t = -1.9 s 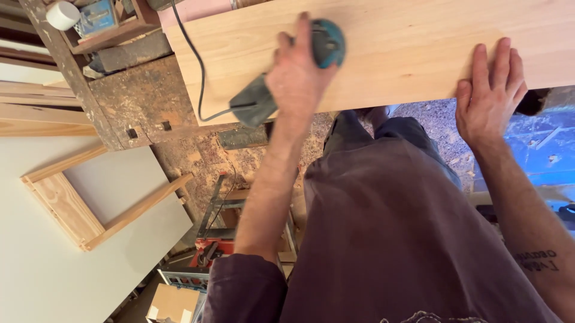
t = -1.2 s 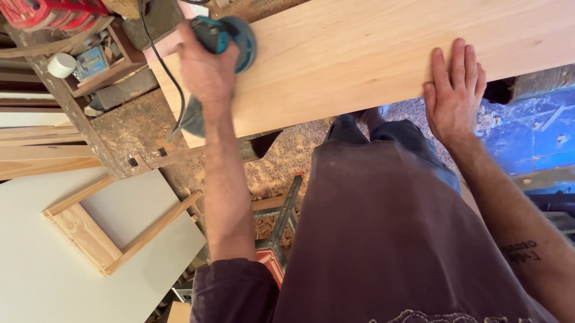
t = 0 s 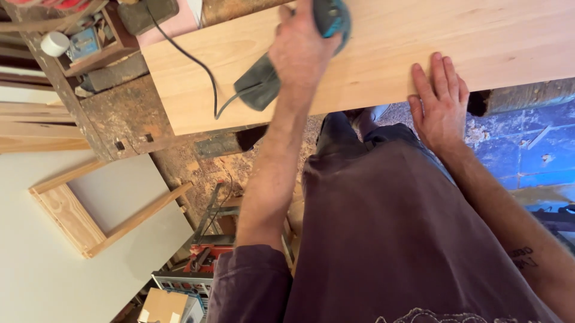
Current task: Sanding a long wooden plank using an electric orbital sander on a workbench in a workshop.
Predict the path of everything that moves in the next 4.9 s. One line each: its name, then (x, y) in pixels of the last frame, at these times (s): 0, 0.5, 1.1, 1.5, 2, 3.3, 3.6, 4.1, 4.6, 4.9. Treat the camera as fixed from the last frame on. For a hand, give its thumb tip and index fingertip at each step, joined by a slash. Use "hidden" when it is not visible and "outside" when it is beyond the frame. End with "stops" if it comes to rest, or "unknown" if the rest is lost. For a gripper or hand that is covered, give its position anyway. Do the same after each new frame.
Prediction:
teal electric orbital sander: (307, 38) (204, 83) (247, 88) (344, 60) (426, 83) (342, 2) outside outside (500, 56) outside
left hand: (343, 31)/outside (217, 79)/(180, 59) (269, 87)/(231, 61) (370, 65)/(347, 22) (447, 106)/(452, 49) (364, 5)/outside outside outside (500, 96)/(546, 29) (509, 27)/outside
right hand: (409, 94)/(414, 65) (421, 89)/(434, 59) (443, 90)/(454, 59) (491, 85)/(485, 59) (573, 63)/(569, 39) (551, 87)/outside (574, 84)/outside outside outside outside

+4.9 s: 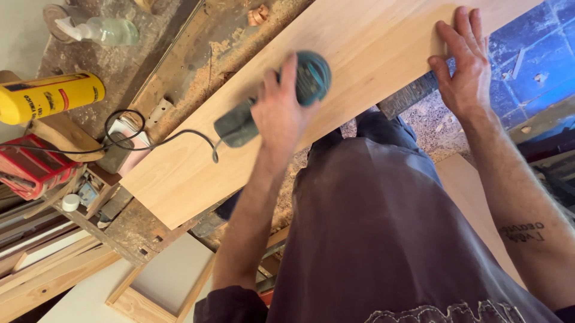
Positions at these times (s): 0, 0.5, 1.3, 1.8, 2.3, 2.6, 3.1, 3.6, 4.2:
teal electric orbital sander: (293, 88) (330, 34) (282, 97) (293, 46) (281, 147) (231, 167) (211, 131) (320, 16) outside
left hand: (319, 96)/(293, 56) (359, 45)/outside (306, 103)/(280, 63) (321, 53)/(284, 3) (301, 158)/(286, 124) (254, 169)/(217, 147) (230, 131)/(190, 110) (336, 29)/outside outside
right hand: (433, 58)/(444, 21) (427, 60)/(440, 22) (419, 58)/(433, 24) (424, 60)/(422, 25) (403, 56)/(404, 18) (356, 79)/(377, 40) (351, 100)/(361, 65) outside outside

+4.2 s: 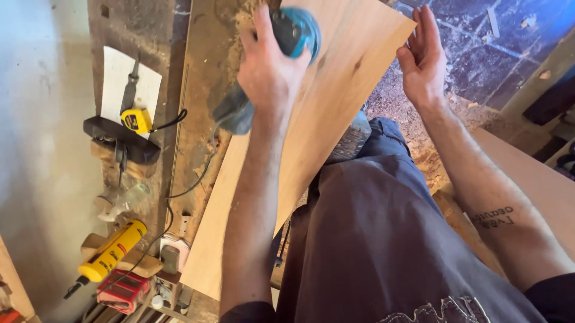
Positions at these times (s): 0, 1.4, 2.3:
teal electric orbital sander: (283, 45) (240, 253) outside
left hand: (307, 48)/(262, 6) (264, 246)/(226, 245) (215, 315)/outside
right hand: (404, 48)/(428, 11) (352, 123)/(351, 101) (274, 224)/(264, 208)

